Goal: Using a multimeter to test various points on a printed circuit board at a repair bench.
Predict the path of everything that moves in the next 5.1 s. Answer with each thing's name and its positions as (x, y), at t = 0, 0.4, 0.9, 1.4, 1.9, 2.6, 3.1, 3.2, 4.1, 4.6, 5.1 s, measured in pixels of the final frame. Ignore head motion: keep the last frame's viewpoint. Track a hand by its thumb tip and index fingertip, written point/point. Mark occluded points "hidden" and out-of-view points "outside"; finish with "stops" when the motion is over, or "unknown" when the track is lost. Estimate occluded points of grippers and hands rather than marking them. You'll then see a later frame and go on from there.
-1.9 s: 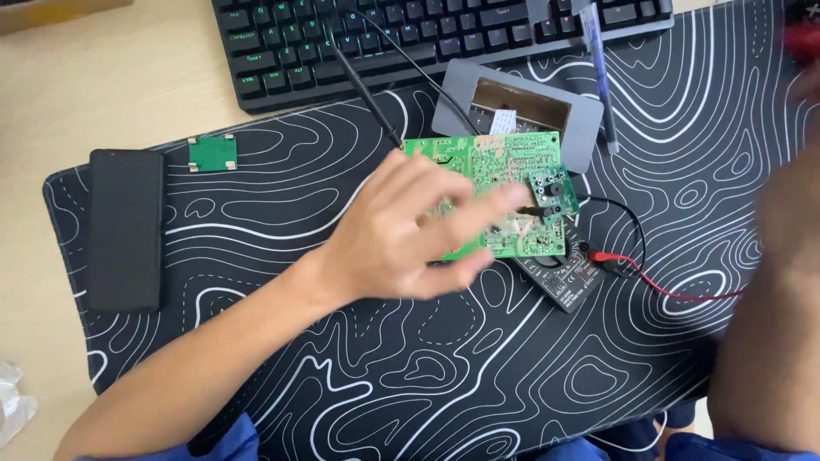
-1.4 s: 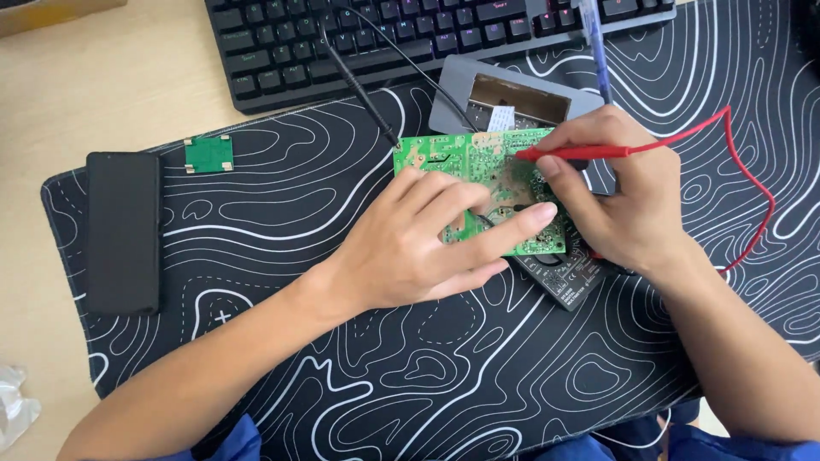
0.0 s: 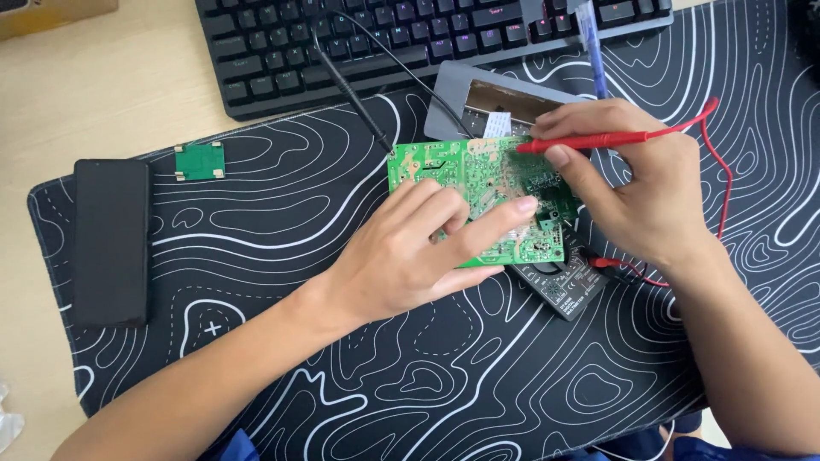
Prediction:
red multimeter probe: (584, 141) (586, 151) (577, 167) (581, 166) (584, 165) (584, 170) (584, 167) (582, 168) (611, 165) (581, 161) (579, 170)
black multimeter probe: (352, 100) (352, 100) (352, 100) (352, 100) (348, 106) (343, 109) (343, 112) (342, 113) (321, 108) (334, 100) (336, 119)
left hand: (498, 262)/(521, 211) (498, 264)/(517, 213) (496, 260)/(515, 219) (419, 198)/(408, 161) (376, 110)/(365, 150) (388, 125)/(375, 189) (385, 127)/(362, 186) (385, 127)/(361, 185) (377, 111)/(361, 180) (384, 115)/(361, 193) (386, 124)/(353, 178)
right hand: (550, 147)/(547, 134) (549, 154)/(548, 138) (545, 166)/(542, 145) (548, 168)/(546, 148) (549, 167)/(546, 150) (543, 166)/(546, 153) (544, 167)/(543, 148) (543, 168)/(543, 149) (561, 152)/(568, 142) (541, 164)/(539, 147) (541, 170)/(540, 159)

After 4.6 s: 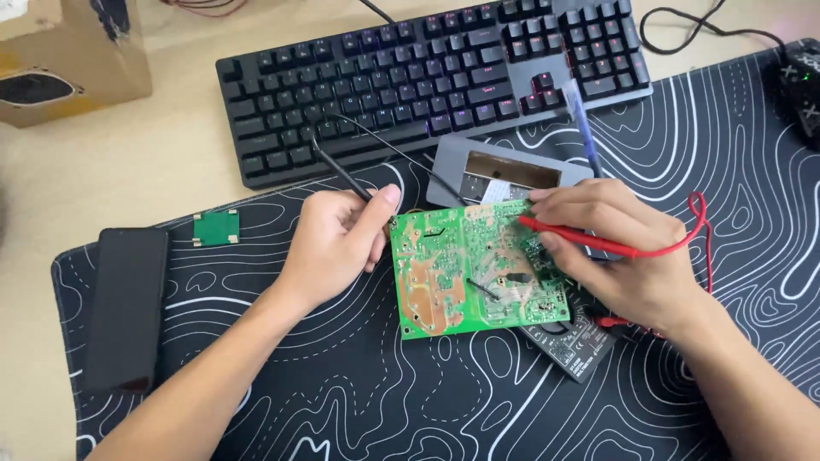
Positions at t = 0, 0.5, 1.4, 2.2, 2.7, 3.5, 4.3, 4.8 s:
red multimeter probe: (578, 237) (577, 244) (579, 241) (587, 240) (577, 244) (593, 239) (607, 238) (601, 239)
black multimeter probe: (348, 179) (349, 195) stops
right hand: (541, 238)/(538, 223) (541, 242)/(539, 233) (544, 236)/(544, 230) (547, 237)/(546, 228) (539, 243)/(540, 232) (553, 234)/(550, 228) (564, 229)/(569, 237) (555, 233)/(561, 232)

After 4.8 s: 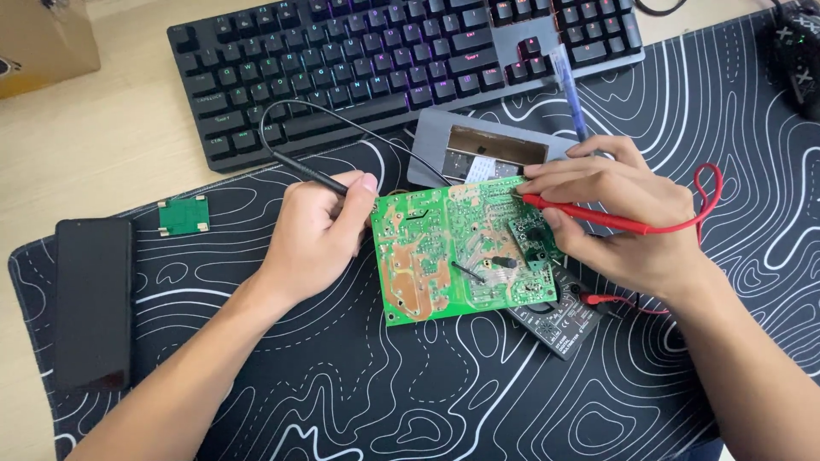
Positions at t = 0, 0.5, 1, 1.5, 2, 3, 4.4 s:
red multimeter probe: (586, 214) (595, 214) (598, 212) (587, 213) (598, 213) (569, 216) (542, 246)
right hand: (539, 209)/(544, 208) (551, 205)/(553, 213) (552, 207)/(556, 212) (542, 216)/(542, 204) (551, 208)/(553, 210) (529, 228)/(527, 207) (509, 256)/(499, 234)

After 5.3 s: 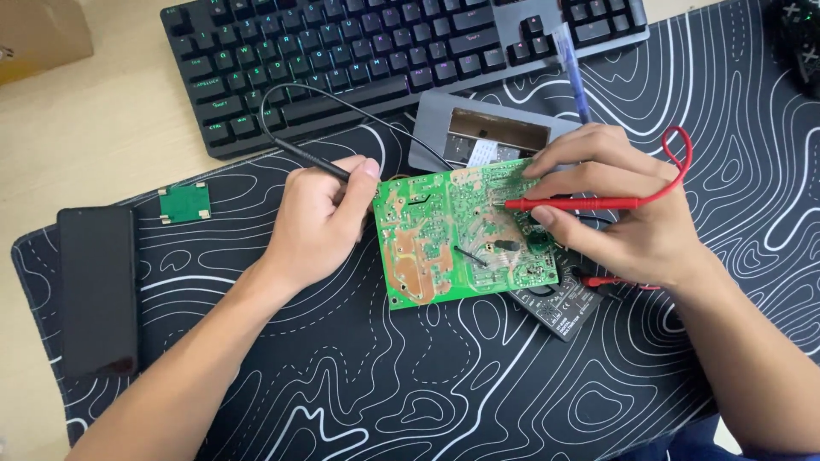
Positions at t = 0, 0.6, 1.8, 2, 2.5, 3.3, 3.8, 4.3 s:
red multimeter probe: (573, 204) (572, 201) (561, 216) (563, 216) (557, 220) (563, 218) (571, 214) (573, 213)
left hand: (370, 164)/(347, 222) (367, 161)/(367, 215) (367, 163)/(365, 219) (366, 163)/(362, 221) (362, 163)/(372, 212) (367, 163)/(363, 223) (364, 163)/(363, 217) (364, 162)/(369, 215)
right hand: (532, 213)/(530, 201) (532, 209)/(530, 192) (526, 230)/(517, 210) (526, 230)/(519, 214) (520, 234)/(512, 217) (525, 228)/(518, 213) (533, 222)/(527, 212) (533, 222)/(527, 212)

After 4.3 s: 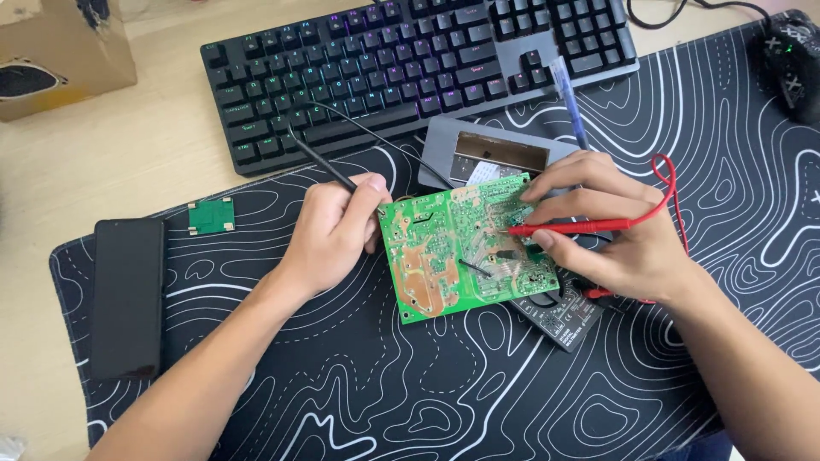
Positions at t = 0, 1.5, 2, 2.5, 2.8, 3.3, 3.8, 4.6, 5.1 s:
left hand: (377, 180)/(381, 229) (380, 181)/(367, 240) (378, 178)/(370, 237) (381, 181)/(362, 235) (380, 180)/(375, 235) (382, 184)/(360, 239) (385, 186)/(357, 233) (381, 182)/(375, 236) (381, 181)/(368, 235)

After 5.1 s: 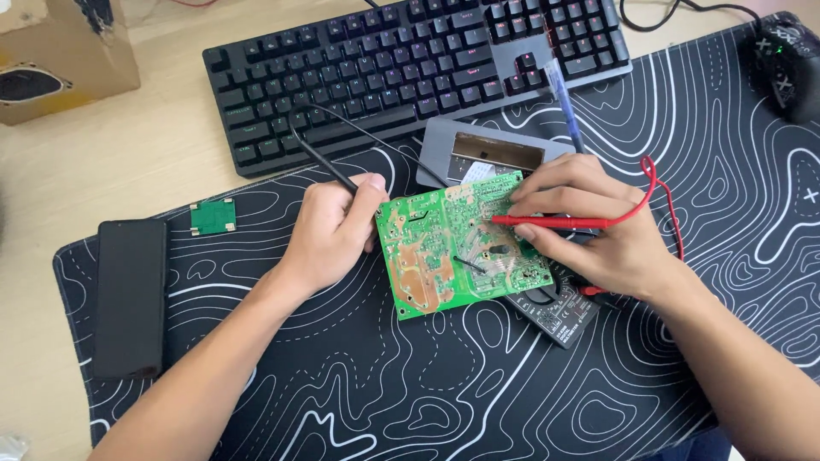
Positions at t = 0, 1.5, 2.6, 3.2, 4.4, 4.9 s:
red multimeter probe: (551, 222) (568, 213) (570, 209) (563, 208) (562, 203) (568, 201)
right hand: (520, 232)/(513, 211) (531, 222)/(527, 208) (533, 212)/(530, 200) (528, 216)/(530, 199) (527, 210)/(527, 199) (533, 207)/(534, 196)

